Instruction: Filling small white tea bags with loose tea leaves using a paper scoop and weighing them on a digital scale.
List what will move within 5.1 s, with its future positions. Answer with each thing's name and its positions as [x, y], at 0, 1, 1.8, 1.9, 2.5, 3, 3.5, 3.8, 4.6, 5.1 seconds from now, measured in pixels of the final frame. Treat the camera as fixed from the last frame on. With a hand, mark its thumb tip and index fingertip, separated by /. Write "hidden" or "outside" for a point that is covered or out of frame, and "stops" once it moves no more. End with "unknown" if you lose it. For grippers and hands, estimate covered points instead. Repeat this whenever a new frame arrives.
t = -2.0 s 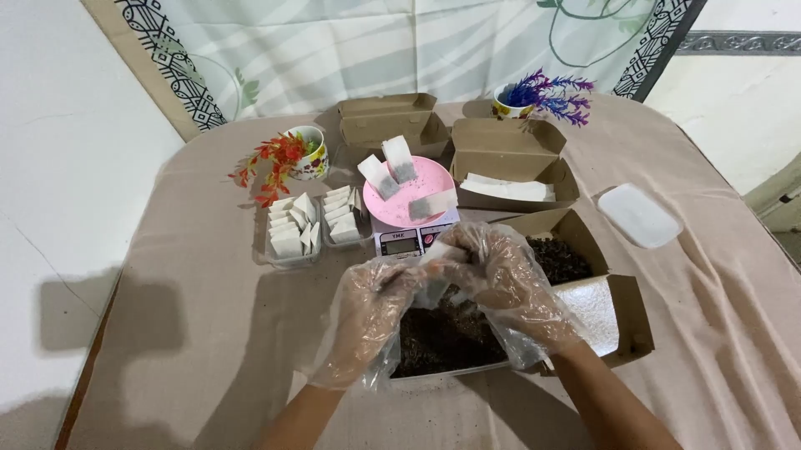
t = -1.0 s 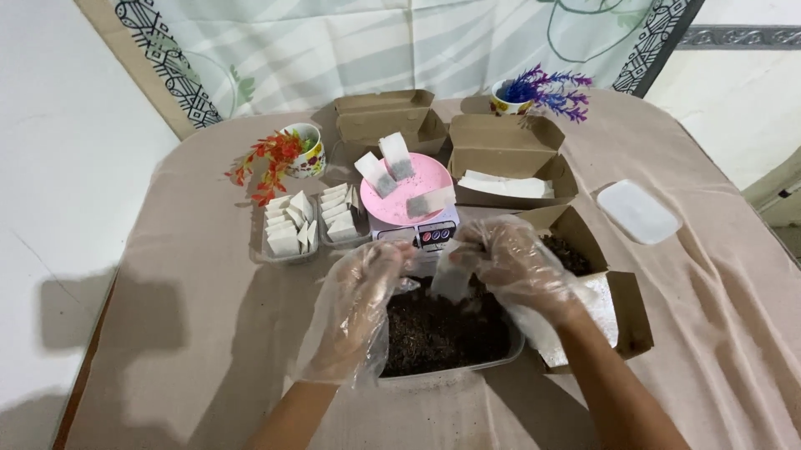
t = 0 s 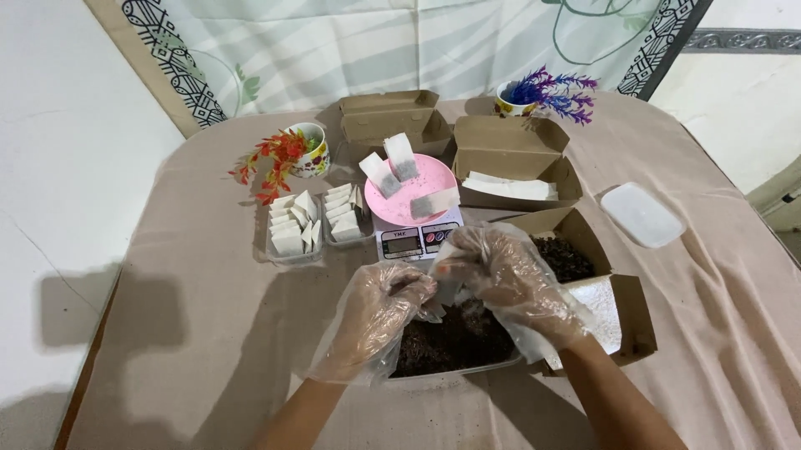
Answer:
filled white tea bag: [443, 270] [434, 171] [422, 169] stops
filled white tea bag: [400, 157] [400, 157] [399, 160] [396, 159] [397, 161] [396, 231] [404, 244] [398, 246] [410, 252] [413, 260]
left hand: [445, 286]/[441, 285] [391, 257]/[401, 260] [419, 272]/[422, 285] [420, 274]/[423, 281] [387, 254]/[392, 227] [404, 257]/[413, 240] [381, 256]/[398, 262] [376, 249]/[396, 248] [349, 262]/[391, 246] [394, 262]/[396, 259]
right hand: [448, 251]/[450, 254] [442, 149]/[433, 165] [413, 144]/[395, 138] [411, 149]/[399, 150] [401, 142]/[397, 143] [399, 246]/[399, 212] [452, 244]/[428, 234] [406, 251]/[409, 251] [418, 256]/[424, 239] [424, 249]/[428, 252]

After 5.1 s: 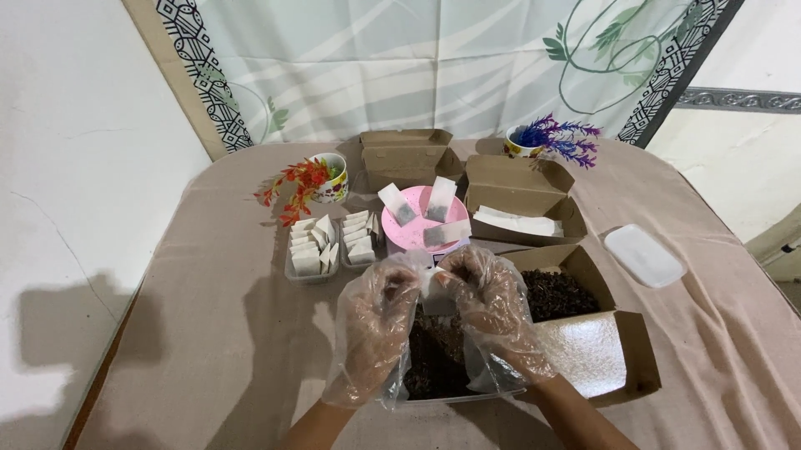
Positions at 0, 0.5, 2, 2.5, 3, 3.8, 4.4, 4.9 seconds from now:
filled white tea bag: [432, 283] [431, 279] [430, 283] [439, 285] [433, 298] [344, 252] hidden hidden
left hand: [417, 282]/[419, 279] [434, 288]/[433, 270] [417, 285]/[414, 278] [427, 295]/[439, 278] [421, 319]/[451, 294] [460, 350]/[447, 358] [451, 361]/[437, 360] [450, 359]/[443, 361]
right hand: [441, 273]/[445, 277] [437, 276]/[434, 273] [447, 279]/[438, 279] [439, 281]/[445, 279] [451, 280]/[450, 284] [346, 254]/[348, 258] [320, 217]/[309, 222] [321, 242]/[323, 248]

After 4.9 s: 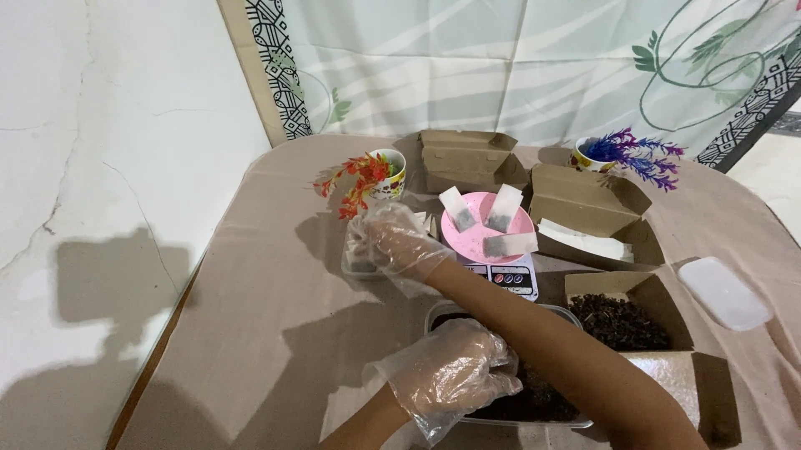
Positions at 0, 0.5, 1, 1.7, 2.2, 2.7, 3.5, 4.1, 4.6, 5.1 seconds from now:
filled white tea bag: [457, 209] [455, 207] [453, 206] [491, 250] [500, 285] [495, 285] [501, 292] [500, 300] [513, 297] [510, 295]
left hand: [515, 382]/[504, 381] [511, 377]/[504, 388] [513, 377]/[499, 383] [491, 298]/[475, 262] [505, 311]/[517, 306] [495, 296]/[491, 312] [500, 308]/[508, 292] [504, 297]/[498, 282] [467, 308]/[501, 285] [510, 304]/[506, 295]
right hand: [373, 238]/[374, 244] [449, 197]/[442, 207] [459, 215]/[448, 194] [495, 227]/[493, 234] [512, 285]/[509, 266] [497, 281]/[506, 281] [510, 298]/[511, 283] [507, 293]/[511, 297] [516, 291]/[516, 298] [515, 291]/[515, 295]

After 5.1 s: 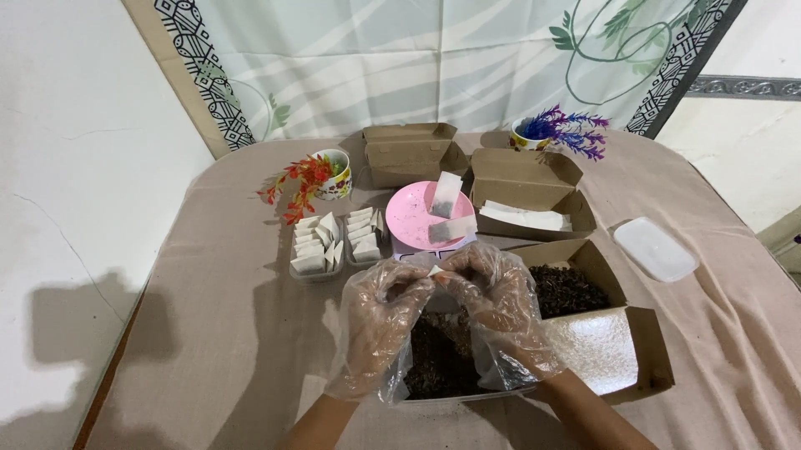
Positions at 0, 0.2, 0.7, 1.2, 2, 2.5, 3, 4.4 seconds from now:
filled white tea bag: [437, 275] [436, 274] [430, 275] [431, 277] [430, 280] [431, 285] [434, 291] [366, 240]
left hand: [434, 284]/[430, 275] [433, 282]/[428, 277] [434, 282]/[429, 262] [434, 283]/[431, 274] [437, 287]/[431, 271] [433, 282]/[432, 275] [445, 300]/[444, 288] [341, 254]/[340, 278]
right hand: [439, 270]/[441, 274] [441, 272]/[443, 270] [487, 272]/[462, 269] [470, 279]/[448, 262] [443, 276]/[446, 269] [465, 287]/[453, 269] [461, 270]/[458, 284] [379, 234]/[374, 243]

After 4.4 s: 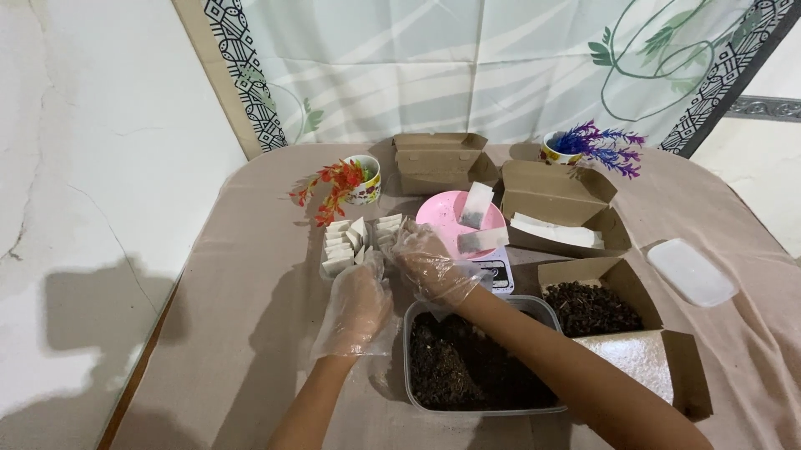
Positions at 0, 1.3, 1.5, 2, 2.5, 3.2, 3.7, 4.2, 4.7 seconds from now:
left hand: [369, 262]/[368, 286] [394, 283]/[385, 296] [397, 286]/[388, 297] [401, 295]/[389, 296] [405, 303]/[389, 289] [401, 292]/[397, 293] [417, 280]/[426, 289] [374, 284]/[412, 273] [438, 303]/[434, 310]
right hand: [402, 242]/[398, 251] [387, 234]/[391, 239] [389, 241]/[391, 238] [371, 231]/[376, 225] [361, 224]/[361, 224] [450, 199]/[444, 200] [560, 235]/[554, 238] [562, 251]/[550, 235] [552, 243]/[549, 238]

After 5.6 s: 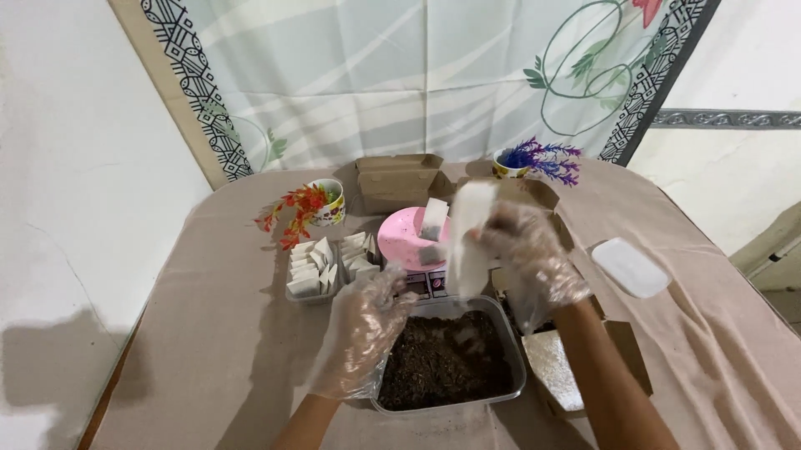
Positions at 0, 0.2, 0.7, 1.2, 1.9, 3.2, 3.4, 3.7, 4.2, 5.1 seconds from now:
long empty white tea bag: [466, 244] [429, 278] [400, 275] [394, 274] [401, 283] [396, 282] [395, 278] [386, 279] [391, 279] [416, 288]
spare empty white tea bags: [477, 238] [450, 285] [454, 249] [488, 237] [490, 224] [507, 238] stops
left hand: [414, 310]/[405, 277] [394, 280]/[415, 277] [390, 279]/[387, 296] [387, 280]/[367, 299] [390, 285]/[391, 299] [391, 285]/[389, 287] [389, 283]/[392, 288] [375, 285]/[381, 290] [378, 282]/[384, 280] [407, 291]/[406, 291]
right hand: [466, 233]/[469, 217] [440, 268]/[439, 258] [471, 237]/[468, 220] [513, 241]/[513, 243] [521, 252]/[508, 225] [459, 357]/[450, 342] [423, 388]/[418, 358] [468, 362]/[448, 344] [437, 363]/[435, 367] [431, 315]/[432, 298]

